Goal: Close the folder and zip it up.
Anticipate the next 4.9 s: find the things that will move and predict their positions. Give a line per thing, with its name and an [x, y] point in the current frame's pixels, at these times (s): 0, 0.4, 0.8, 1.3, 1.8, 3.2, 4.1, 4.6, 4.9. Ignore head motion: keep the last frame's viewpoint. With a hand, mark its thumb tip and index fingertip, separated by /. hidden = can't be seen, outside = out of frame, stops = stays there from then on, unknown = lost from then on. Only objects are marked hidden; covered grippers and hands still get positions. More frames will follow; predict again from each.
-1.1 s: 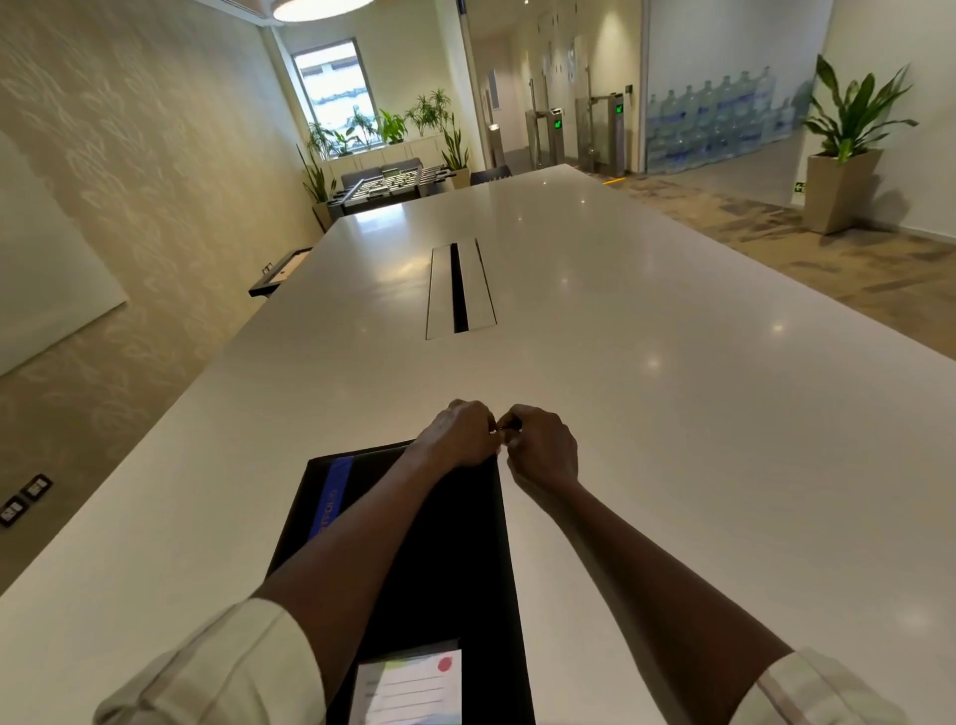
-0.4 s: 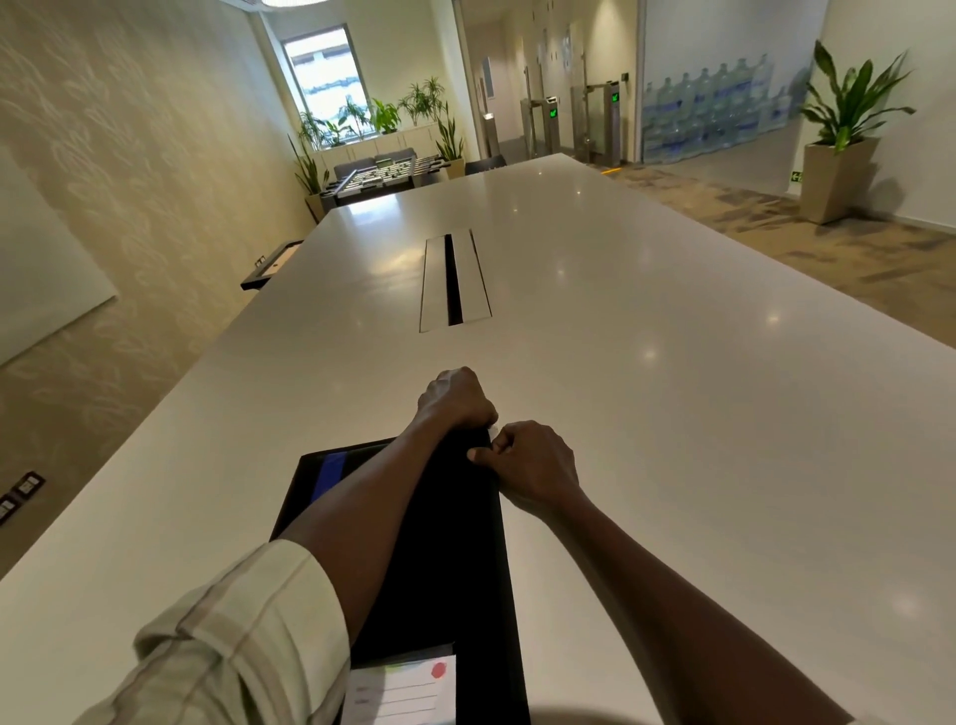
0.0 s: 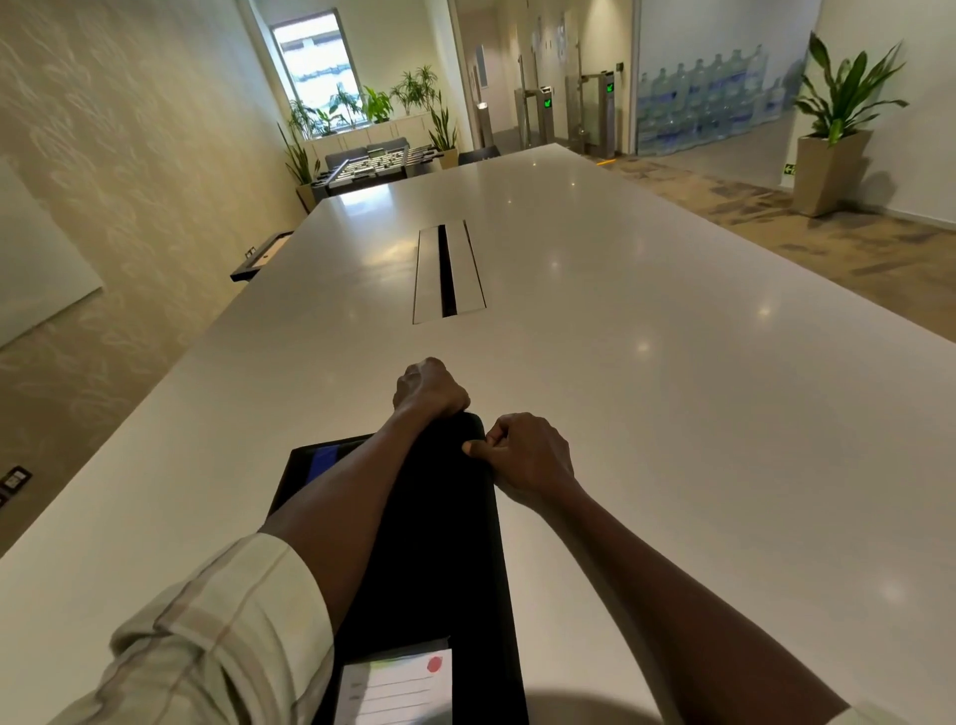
black zip folder with blue stripe: [397, 583] [392, 579] [395, 579] [395, 579] [396, 576] [378, 579] [383, 583] [364, 623] [357, 635]
left hand: [462, 401]/[445, 396] [453, 404]/[441, 407] [476, 408]/[456, 403] [451, 405]/[439, 408] [439, 409]/[430, 408] [299, 439]/[294, 447] [283, 484]/[279, 492] [230, 684]/[221, 673] [223, 723]/[215, 722]
right hand: [470, 443]/[494, 456] [464, 442]/[490, 458] [465, 445]/[493, 458] [466, 446]/[492, 458] [462, 449]/[497, 463] [461, 448]/[496, 463] [456, 465]/[481, 453] [484, 606]/[501, 594] [479, 659]/[509, 643]

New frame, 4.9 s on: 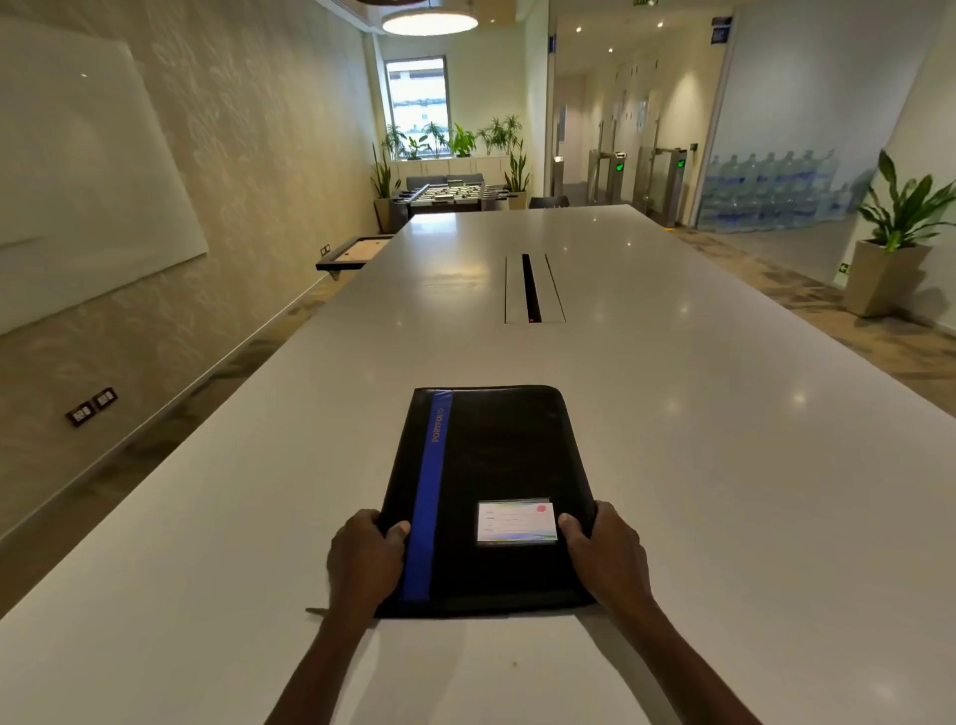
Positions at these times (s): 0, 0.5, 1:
black zip folder with blue stripe: [487, 487] [373, 464] [277, 478]
left hand: [400, 518]/[387, 523] [277, 502]/[268, 495] [189, 513]/[178, 506]
right hand: [567, 514]/[583, 516] [438, 503]/[459, 491] [333, 507]/[362, 498]

